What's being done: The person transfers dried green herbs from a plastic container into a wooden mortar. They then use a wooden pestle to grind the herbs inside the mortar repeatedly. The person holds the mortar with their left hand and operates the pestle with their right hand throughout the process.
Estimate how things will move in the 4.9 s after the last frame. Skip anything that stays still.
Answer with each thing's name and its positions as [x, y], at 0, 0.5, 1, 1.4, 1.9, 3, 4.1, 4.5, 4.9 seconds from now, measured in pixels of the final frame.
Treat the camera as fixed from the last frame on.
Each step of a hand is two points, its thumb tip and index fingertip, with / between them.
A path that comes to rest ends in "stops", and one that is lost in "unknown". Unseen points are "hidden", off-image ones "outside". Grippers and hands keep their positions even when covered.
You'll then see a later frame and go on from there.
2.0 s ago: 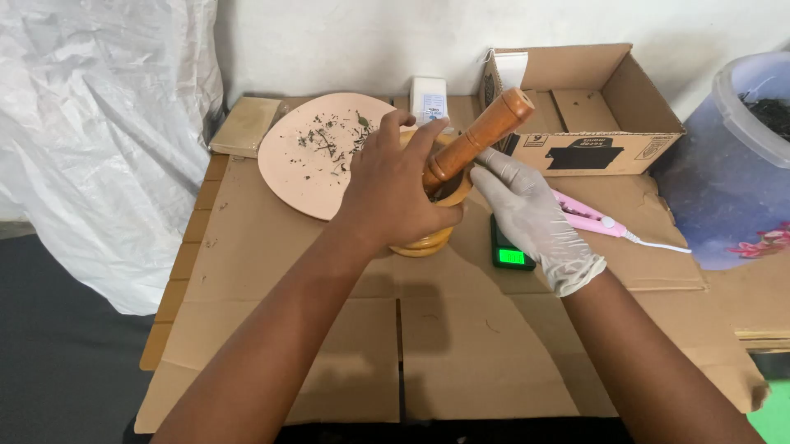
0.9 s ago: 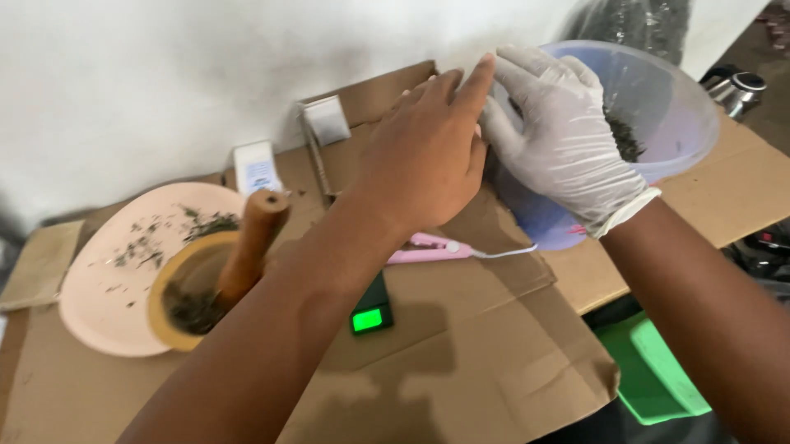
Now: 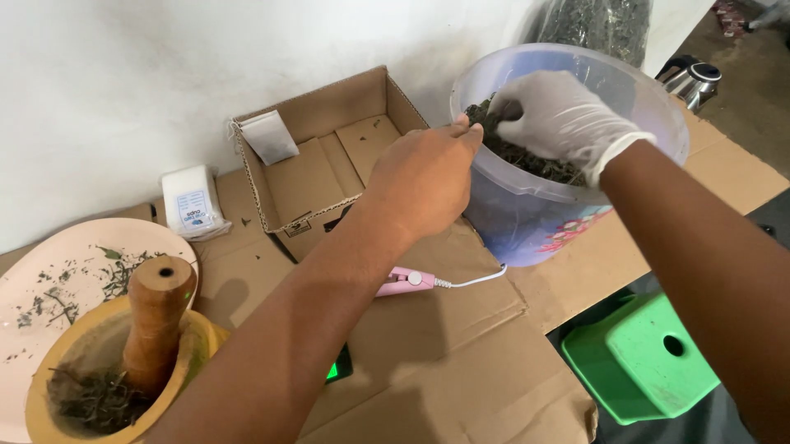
yellow wooden mortar: [123, 372] [123, 372] [123, 372] [123, 372] [123, 372] [123, 372] [123, 372] [91, 393] [81, 390]
brown wooden pestle: [154, 326] [154, 326] [154, 326] [154, 326] [154, 326] [154, 326] [154, 326] [189, 286] [158, 271]
bunch of dried green herbs: [491, 118] [500, 104] [506, 94] [501, 73] [411, 85] [106, 322] [114, 362] [114, 362] hidden
left hand: [440, 169]/[474, 133] [447, 165]/[474, 130] [509, 146]/[484, 95] [508, 144]/[480, 69] [447, 140]/[406, 27] [117, 362]/[101, 283] [85, 395]/[100, 336] [101, 415]/[82, 317] [120, 442]/[42, 299]
right hand: [508, 125]/[493, 125] [517, 108]/[508, 97] [521, 101]/[509, 93] [514, 78]/[508, 65] [416, 78]/[403, 53] [140, 273]/[131, 263] [102, 362]/[21, 340] [174, 303]/[194, 314] [146, 297]/[160, 250]

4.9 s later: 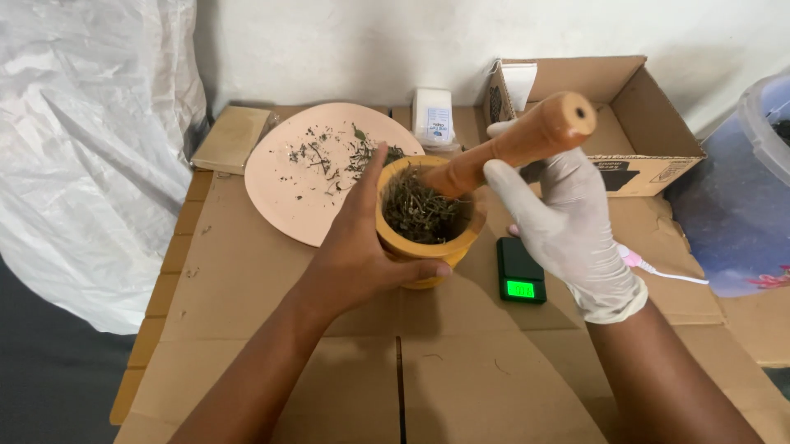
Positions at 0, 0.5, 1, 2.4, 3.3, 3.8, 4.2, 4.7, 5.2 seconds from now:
yellow wooden mortar: [428, 218] [432, 237] [430, 237] [427, 235] [428, 243] [427, 232] [432, 234] [426, 236] [436, 236]
brown wooden pestle: [506, 149] [543, 169] [540, 181] [472, 190] [426, 177] [456, 185] [481, 184] [468, 228] [527, 191]
left hand: [446, 269]/[381, 146] [442, 296]/[392, 170] [448, 298]/[381, 205] [452, 291]/[384, 198] [453, 296]/[389, 207] [451, 293]/[388, 200] [453, 289]/[389, 201] [452, 293]/[391, 204] [449, 295]/[380, 211]
right hand: [490, 167]/[492, 137] [541, 184]/[537, 151] [504, 205]/[514, 153] [436, 145]/[443, 161] [386, 155]/[399, 161] [429, 142]/[435, 155] [444, 154]/[452, 165] [418, 211]/[443, 224] [495, 151]/[517, 164]

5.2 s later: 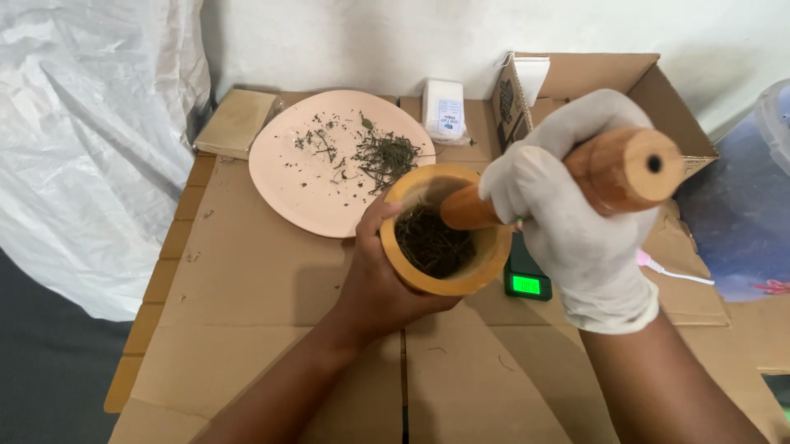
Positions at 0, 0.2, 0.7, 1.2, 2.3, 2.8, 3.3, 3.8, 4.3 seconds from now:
yellow wooden mortar: [444, 233] [444, 230] [424, 224] [441, 227] [434, 225] [429, 238] [444, 225] stops
brown wooden pestle: [555, 187] [584, 181] [436, 168] [477, 161] [471, 192] [447, 198] [514, 191] [453, 173] [495, 190]
left hand: [456, 294]/[390, 204] [459, 294]/[393, 200] [459, 272]/[383, 189] [469, 283]/[398, 198] stops
right hand: [524, 144]/[545, 158] [571, 138]/[594, 143] [398, 122]/[415, 136] [446, 116]/[454, 125] [429, 151]/[445, 159] [402, 167]/[414, 180] [483, 144]/[496, 157] [417, 131]/[427, 145] [454, 159]/[461, 167]

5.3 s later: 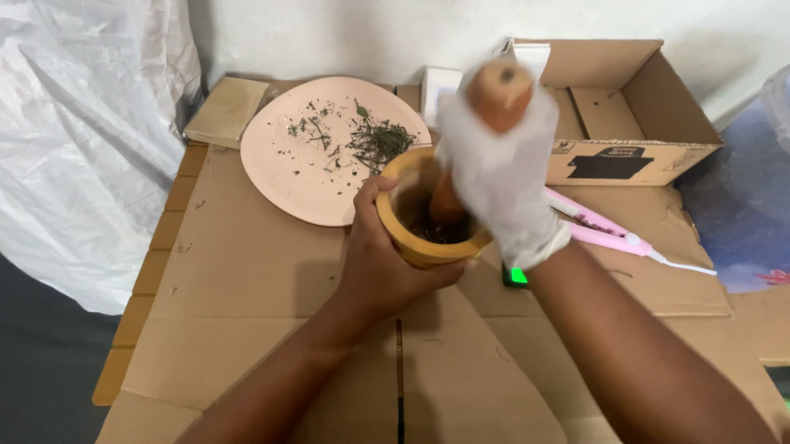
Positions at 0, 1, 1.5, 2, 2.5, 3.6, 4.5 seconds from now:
brown wooden pestle: [474, 146] [448, 165] [463, 146] [415, 153] [538, 144] [499, 162] [450, 158]
left hand: [464, 267]/[389, 182] [461, 265]/[389, 181] [465, 266]/[391, 185] [468, 267]/[392, 181] [471, 278]/[390, 176] [470, 268]/[380, 163] [470, 267]/[381, 164]
right hand: [445, 102]/[463, 125] [399, 127]/[413, 146] [428, 102]/[440, 122] [370, 138]/[392, 143] [539, 87]/[551, 96] [483, 95]/[491, 106] [405, 109]/[420, 117]

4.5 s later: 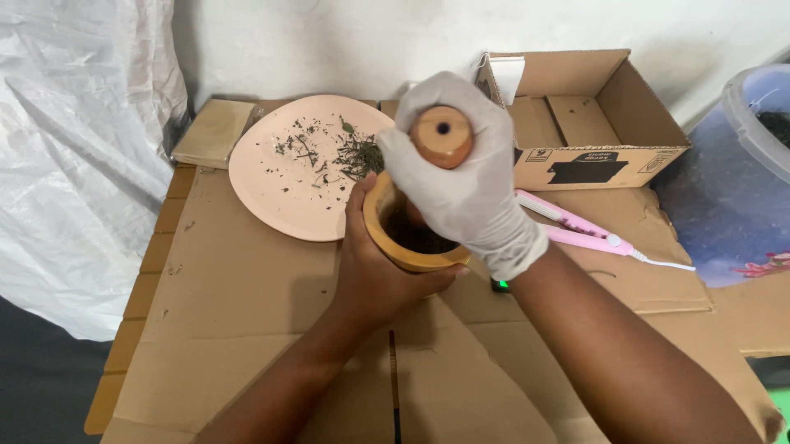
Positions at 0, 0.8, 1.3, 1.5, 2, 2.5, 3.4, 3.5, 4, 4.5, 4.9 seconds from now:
brown wooden pestle: [431, 170] [447, 160] [487, 182] [453, 165] [515, 162] [437, 180] [417, 176] [426, 183] [456, 174] [434, 155] [447, 189]
right hand: [386, 126]/[400, 133] [424, 100]/[433, 111] [476, 119]/[488, 133] [419, 111]/[426, 119] [508, 86]/[525, 109] [398, 135]/[410, 151] [376, 137]/[381, 130] [384, 142]/[392, 154] [412, 125]/[429, 133] [413, 81]/[425, 95] [405, 144]/[416, 155]

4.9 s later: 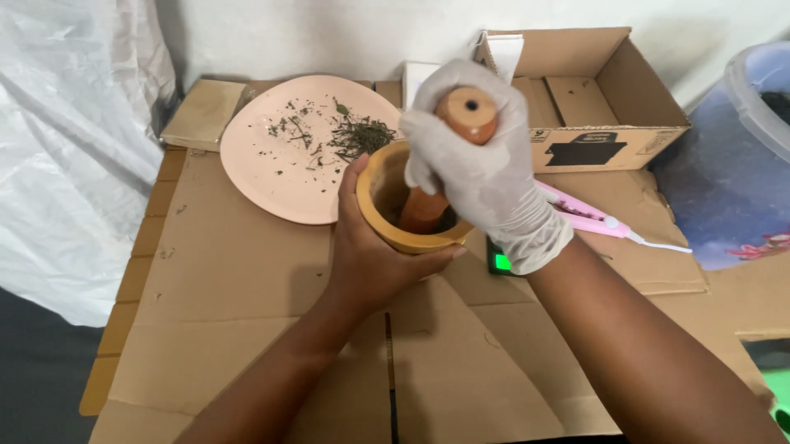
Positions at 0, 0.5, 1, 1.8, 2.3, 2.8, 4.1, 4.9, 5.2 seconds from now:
brown wooden pestle: [444, 163] [455, 149] [469, 127] [417, 155] [464, 146] [419, 141] [479, 155] [402, 159] [448, 171]
right hand: [400, 116]/[412, 128] [408, 104]/[421, 114] [458, 48]/[475, 59] [362, 123]/[380, 124] [492, 64]/[502, 87] [344, 114]/[365, 117] [502, 73]/[514, 89] [346, 115]/[361, 121] [411, 122]/[422, 139]

